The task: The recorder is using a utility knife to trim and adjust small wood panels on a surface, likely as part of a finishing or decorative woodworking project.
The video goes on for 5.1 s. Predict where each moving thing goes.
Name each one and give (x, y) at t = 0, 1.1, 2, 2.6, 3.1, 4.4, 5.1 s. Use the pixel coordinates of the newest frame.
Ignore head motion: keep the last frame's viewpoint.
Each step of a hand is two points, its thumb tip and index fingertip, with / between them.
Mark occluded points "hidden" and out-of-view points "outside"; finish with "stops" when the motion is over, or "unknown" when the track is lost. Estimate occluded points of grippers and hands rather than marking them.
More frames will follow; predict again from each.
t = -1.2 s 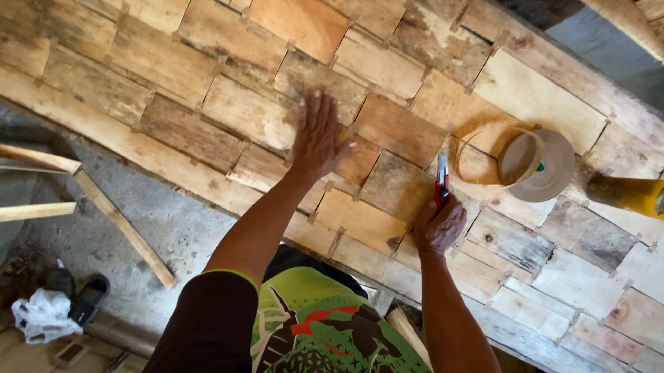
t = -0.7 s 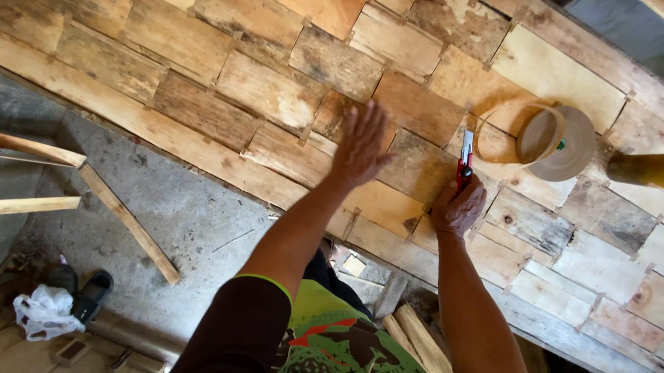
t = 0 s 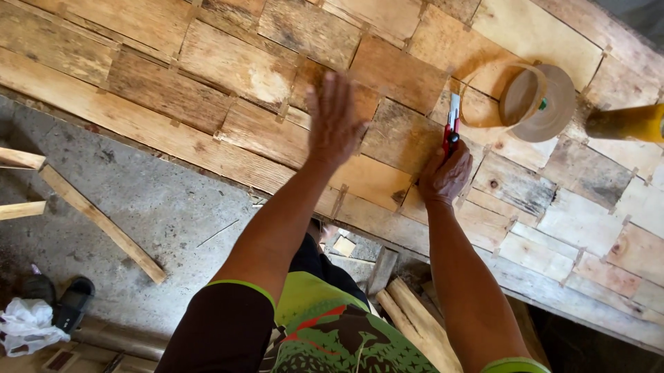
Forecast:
red utility knife: (451, 130) (453, 248) (446, 258) (353, 199) (317, 147) (327, 138) (337, 141)
left hand: (374, 120)/(351, 78) (395, 243)/(406, 205) (288, 171)/(251, 130) (237, 164)/(210, 112) (239, 167)/(233, 117) (247, 128)/(226, 74) (197, 93)/(161, 42)
right hand: (440, 149)/(455, 138) (436, 259)/(434, 252) (432, 252)/(432, 250) (333, 195)/(338, 190) (294, 139)/(303, 137) (304, 140)/(307, 136) (316, 146)/(318, 143)

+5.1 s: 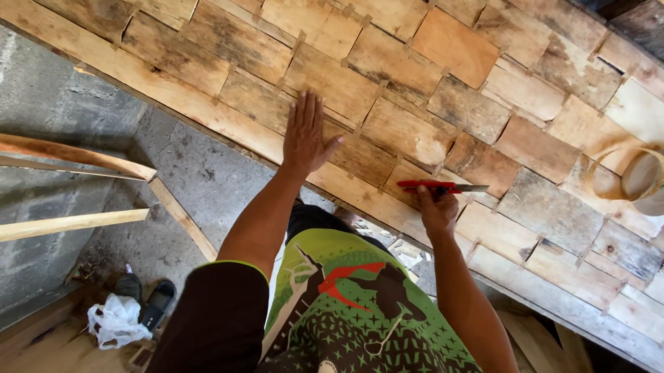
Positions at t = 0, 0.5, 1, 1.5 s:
red utility knife: (440, 186) (445, 192) (405, 168) (367, 141)
left hand: (344, 139)/(317, 96) (328, 149)/(312, 105) (292, 127)/(278, 85) (266, 95)/(254, 55)
right hand: (420, 188)/(420, 186) (427, 189)/(429, 188) (386, 166)/(390, 165) (347, 142)/(351, 141)

